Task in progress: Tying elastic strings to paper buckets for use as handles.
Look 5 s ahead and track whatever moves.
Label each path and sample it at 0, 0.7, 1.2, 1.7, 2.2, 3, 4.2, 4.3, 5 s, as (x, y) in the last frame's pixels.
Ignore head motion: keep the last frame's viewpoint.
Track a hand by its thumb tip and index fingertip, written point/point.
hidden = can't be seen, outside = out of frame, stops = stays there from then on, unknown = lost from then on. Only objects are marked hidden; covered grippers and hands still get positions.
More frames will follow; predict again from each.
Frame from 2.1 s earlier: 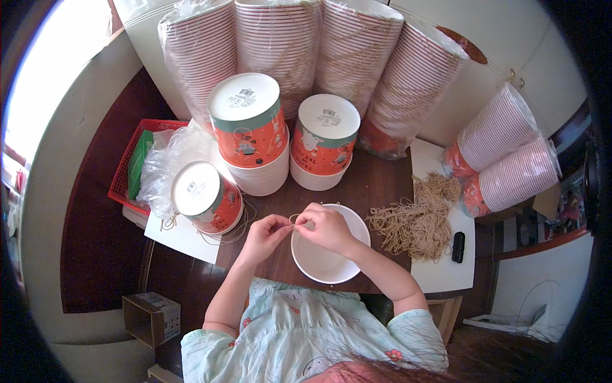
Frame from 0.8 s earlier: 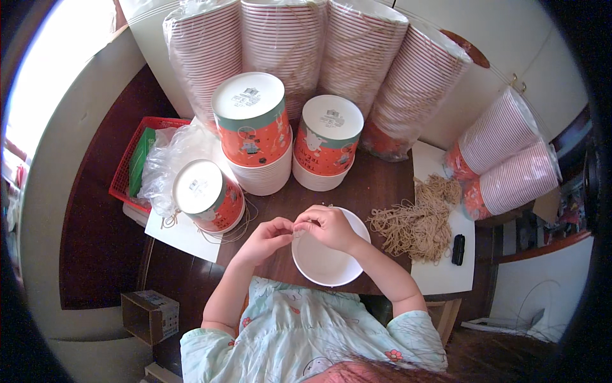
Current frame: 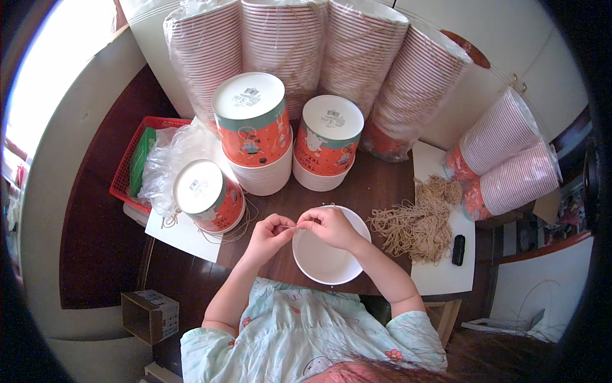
orange paper bucket: (332, 249) (332, 249) (332, 249) (332, 249) (332, 249) (332, 249) (346, 250) (349, 251) (348, 257)
tan elastic string: (295, 226) (295, 224) (295, 224) (295, 218) (296, 216) (297, 221) (373, 252) (373, 250) (367, 263)
left hand: (293, 229)/(293, 227) (290, 222)/(291, 221) (290, 223)/(291, 222) (290, 224)/(289, 218) (288, 226)/(285, 221) (286, 228)/(286, 228) (331, 309)/(333, 305) (330, 303)/(332, 299) (326, 233)/(328, 223)
right hand: (302, 224)/(301, 224) (302, 227)/(301, 225) (303, 223)/(303, 221) (300, 219)/(298, 215) (301, 213)/(295, 197) (307, 216)/(301, 209) (398, 206)/(392, 196) (390, 209)/(385, 201) (339, 233)/(340, 232)

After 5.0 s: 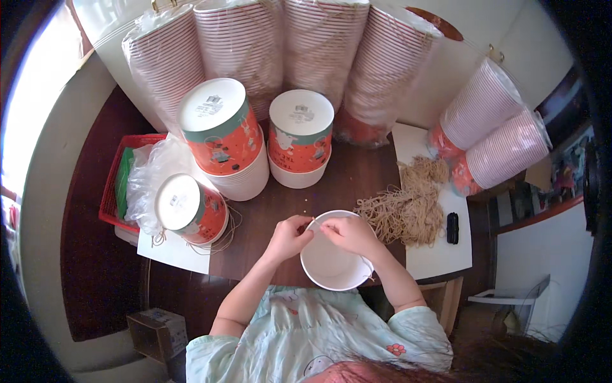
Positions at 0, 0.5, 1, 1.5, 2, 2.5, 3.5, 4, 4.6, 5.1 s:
orange paper bucket: (337, 253) (336, 254) (336, 255) (336, 254) (337, 254) (337, 255) (335, 248) (334, 247) (345, 220) (345, 216)
tan elastic string: (358, 256) (358, 260) (359, 260) (357, 260) (356, 260) (357, 260) (300, 236) (312, 218) (317, 229) (321, 214)
left hand: (311, 231)/(313, 220) (308, 234)/(310, 224) (308, 234)/(311, 223) (309, 234)/(311, 221) (310, 233)/(312, 221) (310, 232)/(312, 222) (285, 243)/(285, 244) (303, 227)/(307, 220) (312, 232)/(314, 233) (305, 227)/(303, 226)
right hand: (324, 229)/(326, 228) (324, 236)/(324, 234) (324, 235)/(324, 234) (324, 233)/(324, 233) (321, 231)/(323, 233) (319, 234)/(321, 234) (313, 236)/(307, 232) (323, 222)/(317, 220) (324, 232)/(322, 229) (321, 258)/(326, 253)

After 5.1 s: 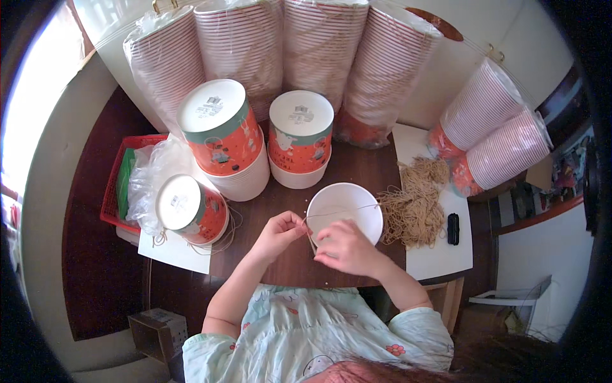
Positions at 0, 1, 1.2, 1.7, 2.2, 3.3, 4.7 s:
tan elastic string: (320, 214) (323, 228) (322, 229) (311, 231) stops
left hand: (304, 227)/(303, 226) (306, 242)/(304, 234) (300, 237)/(300, 231) (303, 235)/(305, 228) (306, 233)/(305, 225) (303, 238)/(304, 228) (304, 230)/(304, 230)
right hand: (321, 258)/(326, 253) (313, 233)/(317, 222) (314, 233)/(317, 223) (313, 233)/(317, 223) (314, 232)/(317, 222) (312, 231)/(314, 228) (313, 229)/(313, 226)

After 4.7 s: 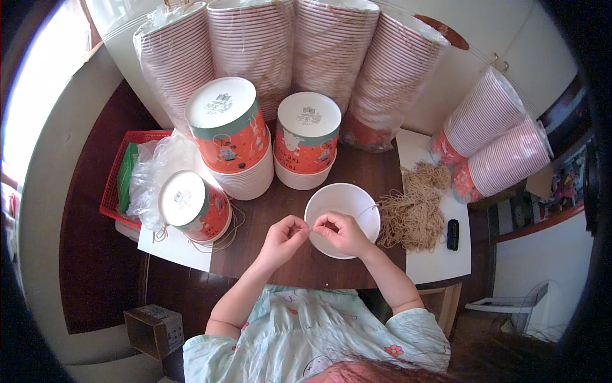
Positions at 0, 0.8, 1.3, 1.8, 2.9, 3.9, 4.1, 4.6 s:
orange paper bucket: (342, 219) (342, 219) (342, 219) (342, 219) (342, 219) (253, 212) (138, 226) (183, 195)
tan elastic string: (313, 230) (317, 231) (317, 226) (321, 227) (326, 225) (325, 271) (224, 233) (232, 211)
left hand: (308, 231)/(307, 230) (309, 230)/(310, 229) (312, 232)/(310, 226) (307, 236)/(303, 233) (299, 240)/(297, 238) (227, 257)/(222, 259) (139, 259)/(140, 238) (173, 223)/(169, 224)
right hand: (317, 229)/(317, 226) (319, 229)/(321, 227) (317, 226)/(320, 218) (324, 224)/(332, 209) (346, 212)/(354, 201) (303, 330)/(295, 330) (234, 291)/(225, 287) (220, 246)/(215, 243)

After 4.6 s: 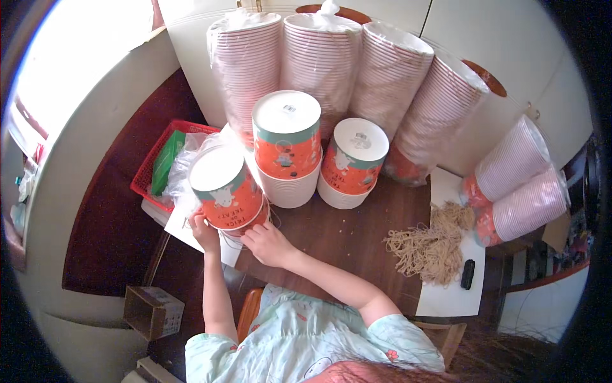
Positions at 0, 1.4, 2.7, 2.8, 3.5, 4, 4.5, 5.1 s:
tan elastic string: (272, 214) (262, 240) stops
clear plastic bag: (196, 163) hidden hidden hidden (142, 132) (159, 164) (167, 182) (167, 182)
left hand: (207, 214)/(203, 214) (285, 150)/(267, 126) (173, 189)/(154, 192) (179, 189)/(163, 192) (128, 131)/(132, 133) (191, 206)/(190, 202) (205, 217)/(198, 210) (281, 149)/(278, 120)
right hand: (252, 245)/(248, 241) (278, 274)/(275, 263) (281, 274)/(279, 266) stops

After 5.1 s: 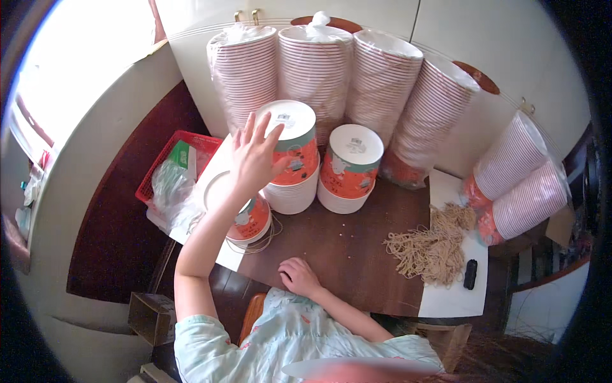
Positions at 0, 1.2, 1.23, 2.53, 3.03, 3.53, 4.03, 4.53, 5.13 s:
orange paper bucket: (290, 142) (282, 90) (288, 91) (353, 254) (345, 253) (348, 247) (364, 242) (366, 247) (368, 236)
left hand: (281, 156)/(278, 128) (254, 99)/(248, 86) (250, 105)/(244, 92) (319, 256)/(327, 256) (321, 252)/(332, 252) unknown
right hand: (283, 275)/(282, 270) (286, 265)/(285, 261) (290, 263)/(290, 258) (401, 261)/(396, 237) (394, 276)/(394, 239) (357, 295)/(389, 237) (372, 279)/(403, 245) unknown

